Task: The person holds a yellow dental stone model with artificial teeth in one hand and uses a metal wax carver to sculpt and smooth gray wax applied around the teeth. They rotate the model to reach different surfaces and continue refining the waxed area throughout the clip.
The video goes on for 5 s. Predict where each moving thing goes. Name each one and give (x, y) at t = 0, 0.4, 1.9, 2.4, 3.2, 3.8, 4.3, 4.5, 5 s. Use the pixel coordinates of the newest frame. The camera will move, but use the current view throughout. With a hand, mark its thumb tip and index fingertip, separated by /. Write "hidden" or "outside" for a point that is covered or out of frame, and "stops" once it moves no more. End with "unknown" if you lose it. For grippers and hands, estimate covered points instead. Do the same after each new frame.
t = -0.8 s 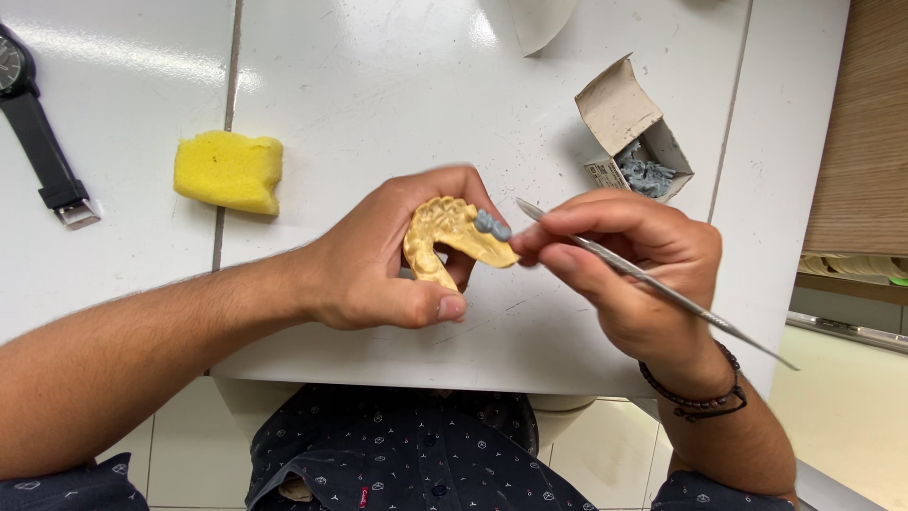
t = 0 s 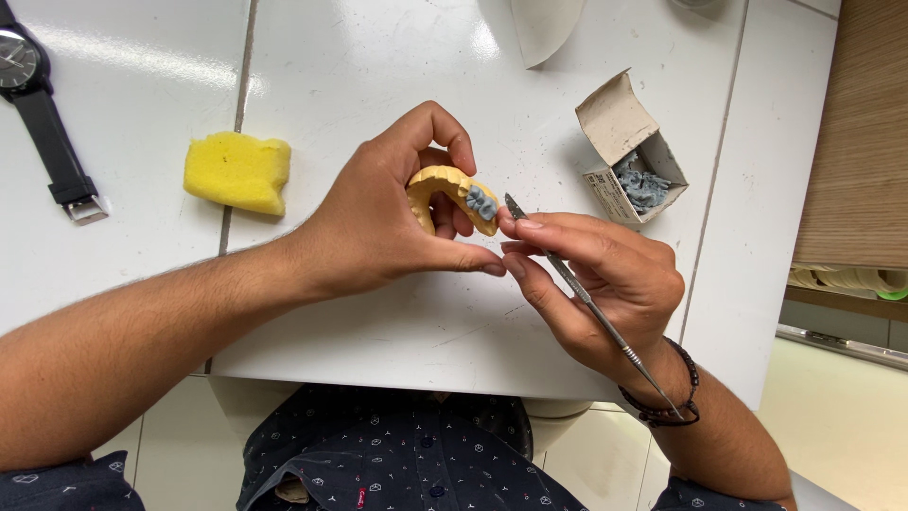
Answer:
yellow dental stone model with gray wax teeth: (454, 196) (460, 215) (455, 254) (454, 253) (455, 252) (455, 251) (457, 249) (456, 251) (459, 242)
metal wax carver: (592, 305) (628, 307) (595, 326) (592, 322) (592, 329) (587, 336) (587, 337) (590, 341) (654, 320)
left hand: (498, 266)/(474, 179) (472, 260)/(471, 214) (458, 277)/(489, 190) (460, 278)/(485, 197) (461, 277)/(482, 204) (461, 275)/(485, 202) (464, 273)/(487, 202) (465, 275)/(486, 205) (468, 276)/(488, 196)
right hand: (518, 255)/(522, 221) (529, 244)/(528, 224) (489, 280)/(510, 280) (490, 275)/(512, 275) (487, 278)/(508, 281) (486, 278)/(508, 281) (488, 276)/(509, 279) (488, 279)/(509, 282) (540, 254)/(560, 259)

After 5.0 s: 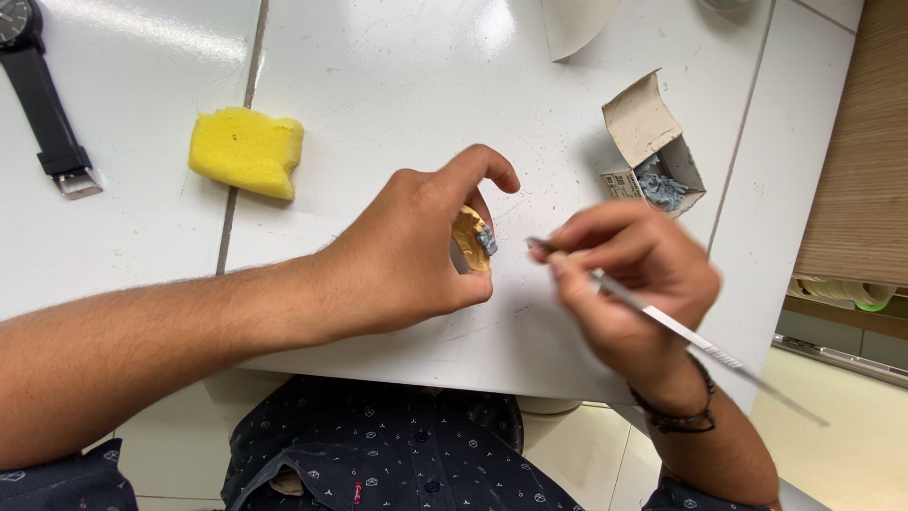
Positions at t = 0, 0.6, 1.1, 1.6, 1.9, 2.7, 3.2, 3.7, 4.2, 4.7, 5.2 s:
yellow dental stone model with gray wax teeth: (472, 237) (473, 231) (483, 217) (513, 191) (503, 229) (500, 230) (502, 223) (497, 221) (495, 223) (497, 222) (503, 234)
metal wax carver: (674, 328) (599, 334) (698, 350) (640, 279) (637, 290) (609, 326) (621, 348) (612, 351) (617, 347) (612, 347) (711, 320)
left hand: (480, 272)/(506, 191) (488, 269)/(510, 177) (494, 253)/(510, 181) (502, 264)/(553, 139) (489, 272)/(549, 183) (477, 265)/(539, 194) (494, 262)/(550, 169) (488, 256)/(539, 166) (488, 252)/(533, 175) (482, 252)/(530, 175) (478, 285)/(517, 182)
right hand: (558, 255)/(579, 260) (559, 249)/(502, 238) (642, 249)/(589, 206) (538, 223)/(540, 193) (535, 244)/(525, 221) (532, 277)/(540, 256) (519, 271)/(542, 266) (510, 264)/(544, 276) (513, 263)/(544, 274) (510, 262)/(536, 273) (628, 240)/(650, 238)

